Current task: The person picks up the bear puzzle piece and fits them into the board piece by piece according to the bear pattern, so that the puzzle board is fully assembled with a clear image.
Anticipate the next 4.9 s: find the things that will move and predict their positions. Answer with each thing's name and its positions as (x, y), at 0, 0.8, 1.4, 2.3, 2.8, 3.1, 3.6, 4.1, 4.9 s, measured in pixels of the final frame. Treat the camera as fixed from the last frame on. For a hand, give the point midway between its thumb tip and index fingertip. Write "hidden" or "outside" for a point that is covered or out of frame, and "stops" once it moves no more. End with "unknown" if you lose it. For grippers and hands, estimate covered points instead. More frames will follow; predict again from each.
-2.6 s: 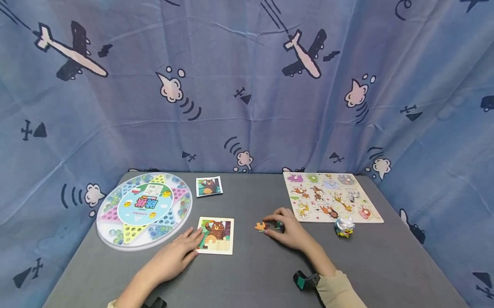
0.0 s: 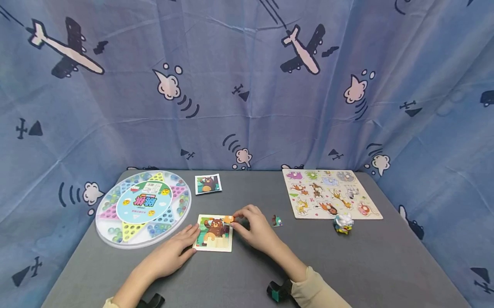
orange bear-belly puzzle piece: (228, 220) (211, 238) (213, 239) (212, 237) (212, 240) stops
left hand: (208, 239) (208, 238) (217, 247) stops
right hand: (240, 221) (224, 240) (224, 242) (224, 242) (224, 242) (224, 242) (223, 241) (241, 222) (287, 221)

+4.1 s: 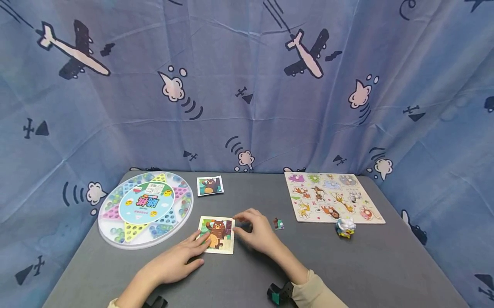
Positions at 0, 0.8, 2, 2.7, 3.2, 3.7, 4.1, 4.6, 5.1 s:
teal and brown puzzle piece: (279, 224) (279, 223) (279, 223) (278, 224) (278, 224) (273, 221) (250, 226) (227, 238) (227, 243)
right hand: (242, 224) (289, 224) (290, 225) (287, 224) (288, 226) (283, 223) (261, 227) (237, 239) (236, 243)

